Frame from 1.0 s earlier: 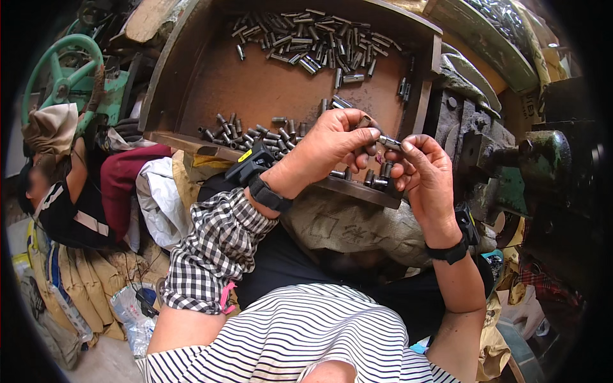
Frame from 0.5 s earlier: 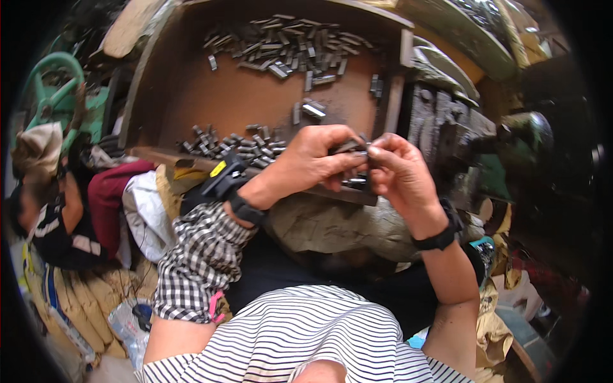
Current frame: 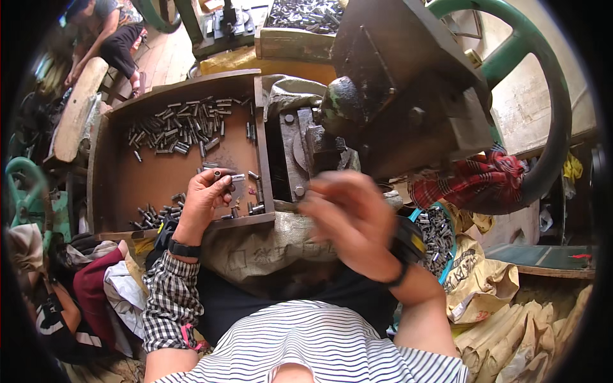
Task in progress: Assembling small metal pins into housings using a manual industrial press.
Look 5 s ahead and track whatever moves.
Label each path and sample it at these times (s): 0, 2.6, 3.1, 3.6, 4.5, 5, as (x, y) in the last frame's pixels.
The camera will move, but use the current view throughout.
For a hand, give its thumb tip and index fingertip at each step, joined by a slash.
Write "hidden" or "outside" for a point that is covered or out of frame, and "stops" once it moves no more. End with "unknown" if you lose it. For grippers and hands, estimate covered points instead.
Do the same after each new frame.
green press handwheel with red plaid cloth: (508, 124) hidden (517, 188) (445, 179) stops
small cylindrical metal housing: (238, 177) (314, 138) (283, 157) hidden hidden hidden
small cylindrical metal housing: (213, 168) (213, 168) (213, 168) (213, 168) (216, 157) (251, 186)
left hand: (227, 178)/(230, 173) (311, 137)/(313, 135) (273, 151)/(269, 141) (218, 200)/(214, 191) (208, 199)/(199, 193) (216, 185)/(208, 181)

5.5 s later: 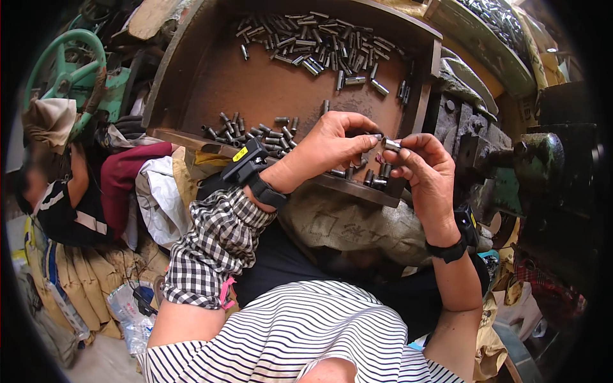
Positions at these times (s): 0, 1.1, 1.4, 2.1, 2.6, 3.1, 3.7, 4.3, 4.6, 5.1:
small cylindrical metal housing: (392, 145) (393, 151) (394, 152) (383, 171) (322, 117) (338, 125) (358, 136) (358, 136) (360, 150) (356, 130)
small cylindrical metal housing: (379, 87) (379, 87) (379, 87) (379, 87) (375, 91) (378, 155) (385, 154) (385, 156) (380, 165) (387, 156)
left hand: (378, 142)/(378, 135) (380, 136)/(382, 144) (383, 138)/(384, 147) (379, 170)/(385, 149) (329, 129)/(331, 122) (332, 148)/(325, 137) (376, 150)/(374, 146) (373, 149)/(376, 148) (373, 162)/(373, 161) (375, 150)/(378, 150)
right hand: (407, 149)/(405, 143) (411, 147)/(411, 152) (411, 146)/(411, 151) (396, 154)/(399, 156) (388, 97)/(392, 94) (387, 165)/(391, 154) (398, 155)/(392, 155) (401, 153)/(395, 155) (394, 160)/(390, 161) (395, 162)/(399, 154)

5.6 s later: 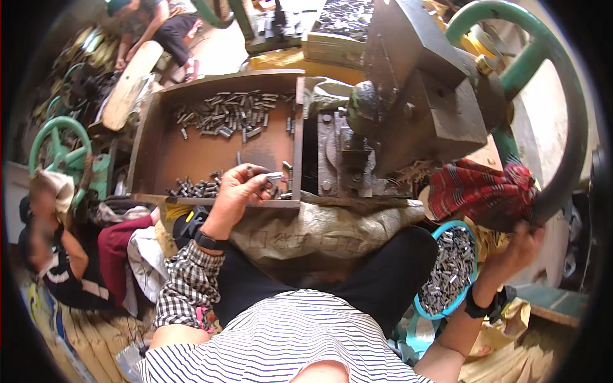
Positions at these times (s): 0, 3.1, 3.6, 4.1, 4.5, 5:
green press handwheel with red plaid cloth: (517, 134) hidden (489, 197) (462, 195) stops
small cylindrical metal housing: (274, 175) (339, 144) (334, 145) hidden hidden hidden
small cylindrical metal housing: (239, 158) (239, 158) (239, 158) (239, 158) (239, 158) (258, 162)
left hand: (262, 176)/(265, 172) (337, 144)/(340, 139) (337, 146)/(337, 142) (240, 181)/(238, 170) (246, 190)/(244, 182) (248, 185)/(244, 180)

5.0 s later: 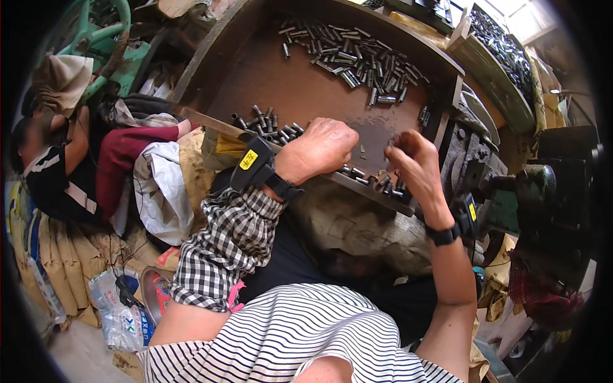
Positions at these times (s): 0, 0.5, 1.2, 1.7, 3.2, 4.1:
small cylindrical metal housing: (393, 144) (409, 167) (411, 166) (400, 176) (418, 118) (418, 118)
small cylindrical metal housing: hidden (425, 113) (425, 113) (425, 113) (402, 163) (406, 169)
left hand: (347, 153)/(344, 144) (390, 145)/(399, 153) (406, 156)/(403, 159) (399, 183)/(410, 162) (354, 160)/(355, 147) (399, 153)/(401, 155)
right hand: (389, 148)/(393, 148) (416, 172)/(415, 170) (423, 168)/(422, 167) (413, 165)/(414, 156) (401, 171)/(400, 160) (416, 174)/(410, 171)

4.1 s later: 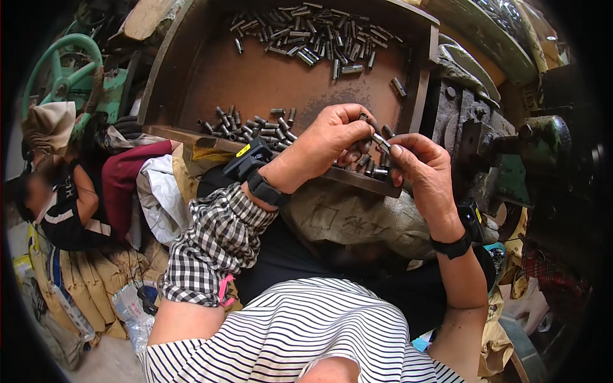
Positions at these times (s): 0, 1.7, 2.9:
left hand: (372, 127)/(376, 129) (363, 136)/(359, 127) (360, 133)/(367, 128)
right hand: (396, 148)/(390, 146) (389, 141)/(383, 155) (400, 182)/(408, 173)

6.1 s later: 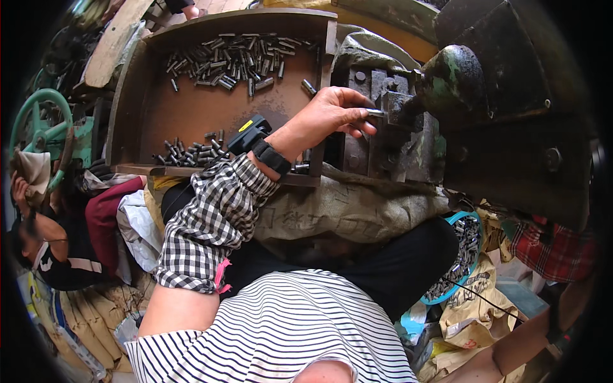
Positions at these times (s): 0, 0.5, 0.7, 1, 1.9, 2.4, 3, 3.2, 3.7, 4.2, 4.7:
green press handwheel with red plaid cloth: hidden (532, 233) (521, 229) (485, 216) stops
small cylindrical metal housing: (308, 88) (308, 88) (308, 88) (308, 88) (324, 110) (303, 131) (313, 133) (320, 136) (320, 135) (316, 135) (321, 141)
small metal pin: hidden hidden hidden hidden hidden hidden hidden hidden (307, 131) (310, 133) (319, 141)
left hand: (369, 112)/(373, 105) (371, 110)/(367, 104) (305, 111)/(302, 96) (271, 151)/(270, 138) (295, 152)/(293, 141) (300, 153)/(294, 145) (297, 146)/(294, 139) (299, 135)/(295, 127) (300, 123)/(305, 126) (305, 128)/(312, 129) (315, 141)/(317, 138)

